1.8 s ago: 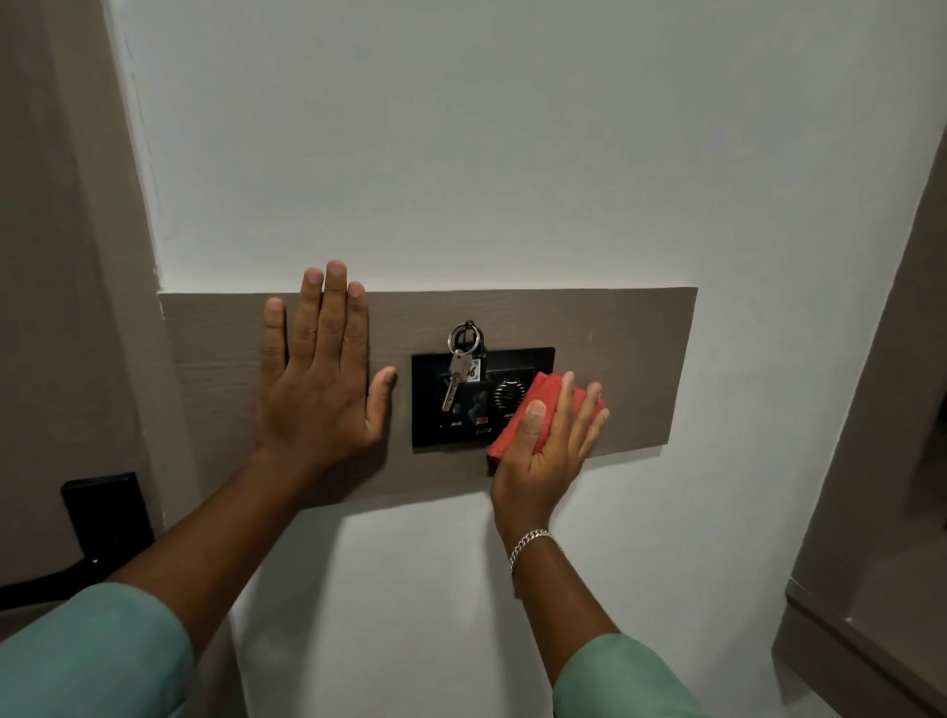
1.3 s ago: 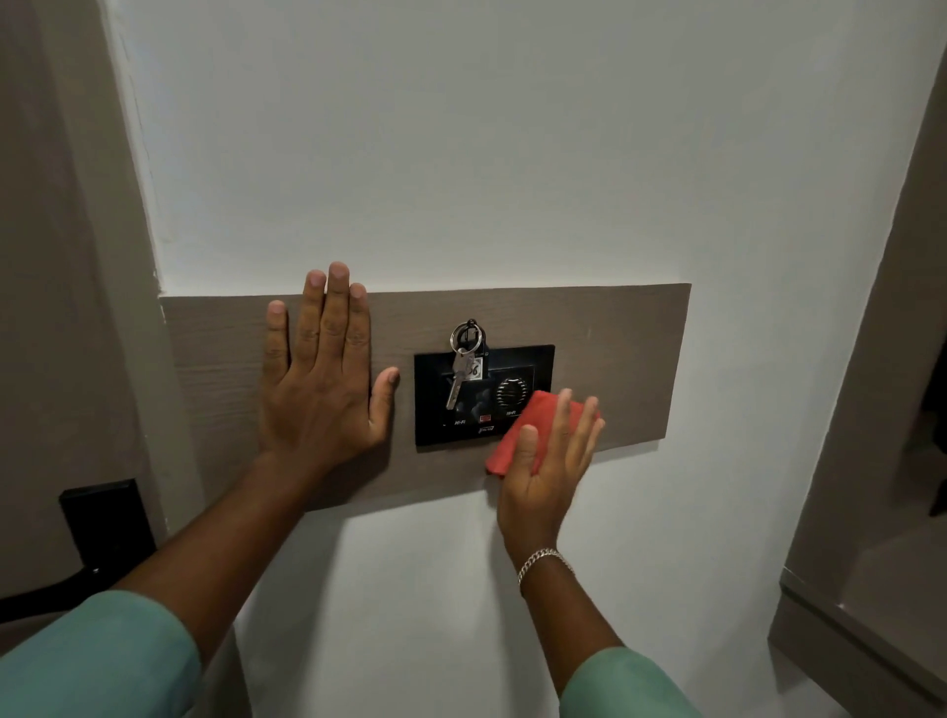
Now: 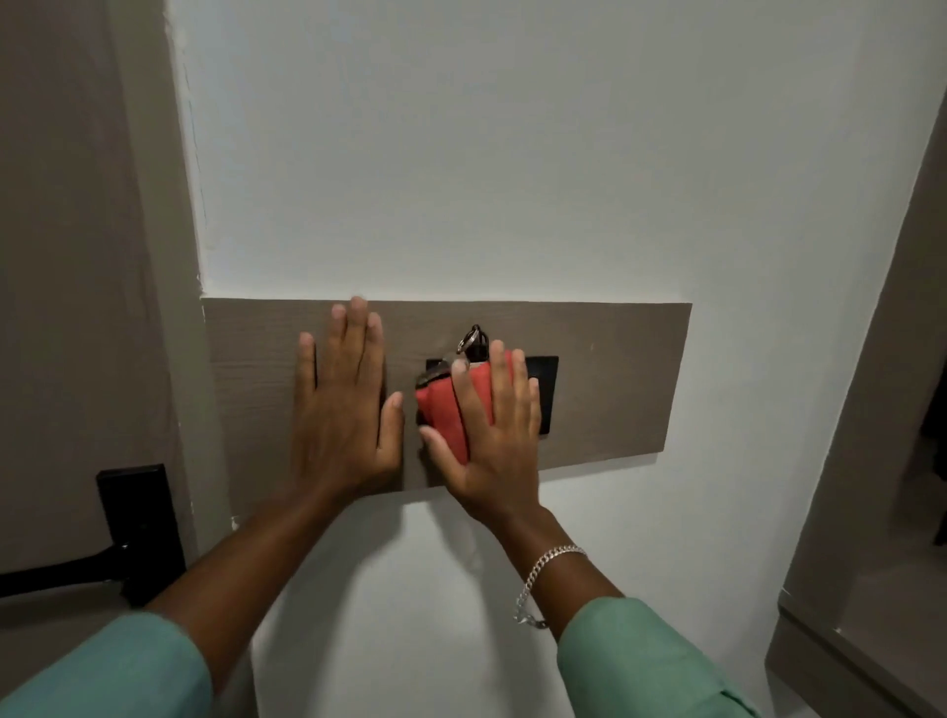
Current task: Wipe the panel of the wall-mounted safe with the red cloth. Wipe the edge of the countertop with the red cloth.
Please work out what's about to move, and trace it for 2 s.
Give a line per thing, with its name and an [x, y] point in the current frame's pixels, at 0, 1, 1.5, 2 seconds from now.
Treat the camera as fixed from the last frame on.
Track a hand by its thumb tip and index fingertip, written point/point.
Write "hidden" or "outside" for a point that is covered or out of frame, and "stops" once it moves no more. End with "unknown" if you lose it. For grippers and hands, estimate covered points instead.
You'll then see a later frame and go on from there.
red folded cloth: [468, 406] [628, 493] [852, 622] [887, 640]
left hand: [392, 393]/[362, 314] [603, 489]/[599, 500] [839, 616]/[824, 612] [865, 634]/[825, 621]
right hand: [423, 425]/[462, 356] [636, 514]/[672, 451] [878, 646]/[889, 634] [897, 642]/[941, 637]

